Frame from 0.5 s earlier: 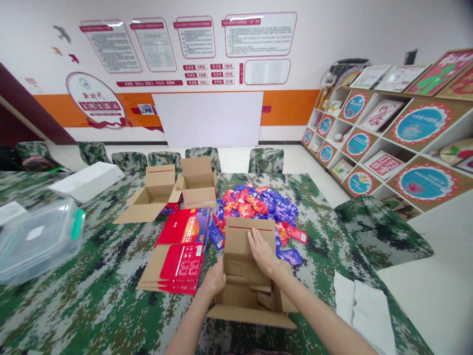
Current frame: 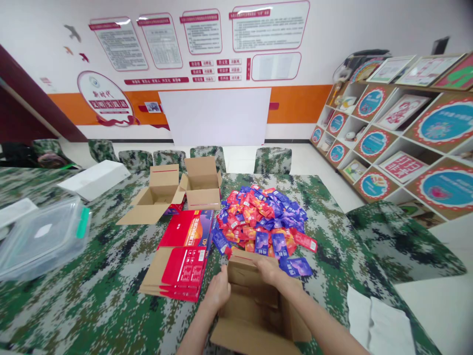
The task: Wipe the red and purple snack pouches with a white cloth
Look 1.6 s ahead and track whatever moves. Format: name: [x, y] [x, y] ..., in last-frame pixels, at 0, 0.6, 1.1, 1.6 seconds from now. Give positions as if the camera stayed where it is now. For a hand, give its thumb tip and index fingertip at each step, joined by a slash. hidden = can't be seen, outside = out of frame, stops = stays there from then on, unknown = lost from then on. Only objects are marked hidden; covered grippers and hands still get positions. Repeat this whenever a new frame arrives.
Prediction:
left hand: [226, 283]/[227, 269] [224, 283]/[227, 270] [219, 277]/[219, 267] unknown
right hand: [263, 272]/[255, 267] [262, 273]/[254, 263] [251, 341]/[247, 309] [251, 352]/[252, 323]

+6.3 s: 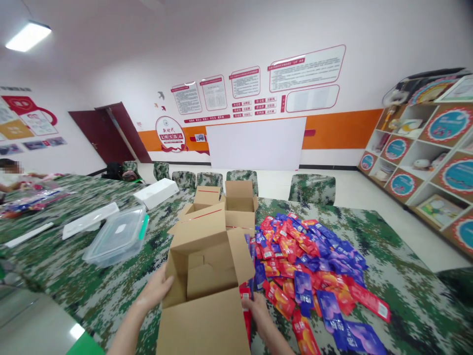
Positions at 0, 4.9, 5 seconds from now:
red printed cardboard box: [207, 276] [170, 268] [170, 268]
left hand: [172, 277]/[177, 261] [273, 268]/[278, 273] [275, 274]/[281, 280]
right hand: [240, 297]/[240, 300] [374, 275]/[362, 273] [371, 274]/[352, 275]

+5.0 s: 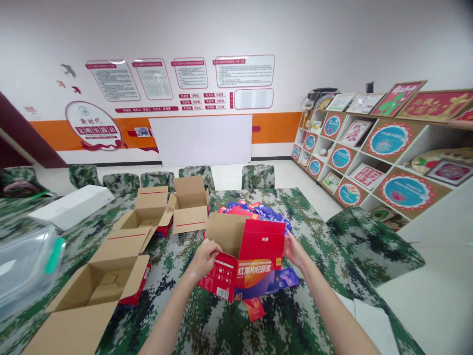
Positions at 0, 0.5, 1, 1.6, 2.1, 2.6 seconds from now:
red printed cardboard box: [244, 259] [244, 272] [239, 310] [240, 305] [241, 301] [244, 311]
left hand: [216, 254]/[220, 257] [206, 291]/[211, 297] [204, 314]/[208, 319] [213, 286]/[209, 263] [214, 298]/[220, 277] [212, 329]/[224, 310]
right hand: [283, 231]/[274, 235] [287, 261]/[275, 256] [272, 297]/[262, 288] [275, 295]/[271, 295] [282, 285]/[279, 289] [282, 293]/[277, 292]

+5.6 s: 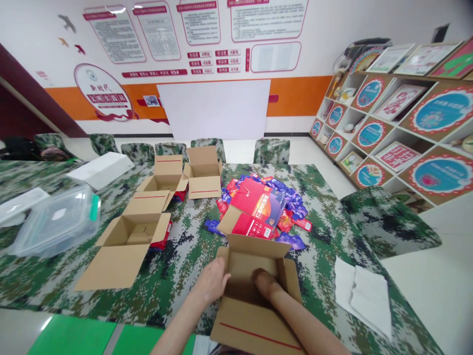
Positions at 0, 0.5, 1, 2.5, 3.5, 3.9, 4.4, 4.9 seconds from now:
red printed cardboard box: [254, 281] [255, 280] [254, 280] [254, 280] [255, 280] [248, 248] [252, 241] [250, 240]
left hand: [228, 275]/[227, 265] [226, 271]/[228, 268] [226, 271]/[229, 261] [226, 271]/[231, 253] [225, 268]/[230, 251] [220, 245]/[224, 233] [229, 238]/[230, 225] [227, 242]/[228, 234]

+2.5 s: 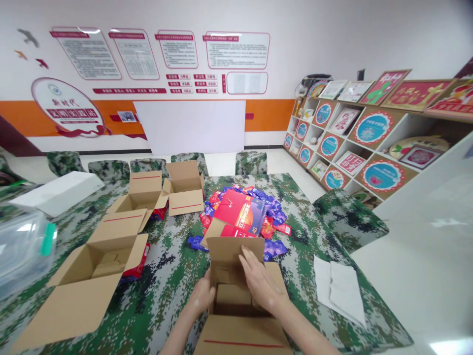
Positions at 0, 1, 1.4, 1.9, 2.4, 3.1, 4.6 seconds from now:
red printed cardboard box: [239, 291] [241, 292] [232, 258] [236, 251] [234, 250] [236, 267] [233, 261]
left hand: [211, 288]/[216, 267] [210, 284]/[215, 265] [203, 260]/[208, 247] [213, 252]/[214, 238] [212, 256]/[212, 248] [212, 264]/[214, 255] [200, 266]/[205, 253]
right hand: [256, 272]/[241, 258] [244, 259]/[235, 251] [236, 256]/[228, 246] [238, 279]/[235, 273] [244, 279]/[240, 280] [236, 274]/[238, 276] [236, 272]/[233, 270]

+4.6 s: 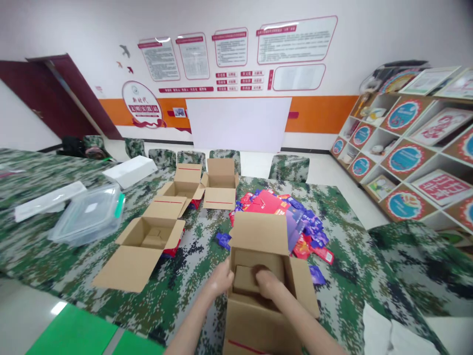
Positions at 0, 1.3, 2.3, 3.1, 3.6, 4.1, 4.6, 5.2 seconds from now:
red printed cardboard box: [261, 276] [175, 241] [175, 231] stops
red printed cardboard box: [272, 207] [272, 207] [272, 207] [269, 232] [272, 228] [276, 225] [287, 261] [300, 274]
right hand: [262, 288]/[259, 284] [200, 247]/[190, 238] [197, 237]/[189, 227] [282, 246]/[283, 237] unknown

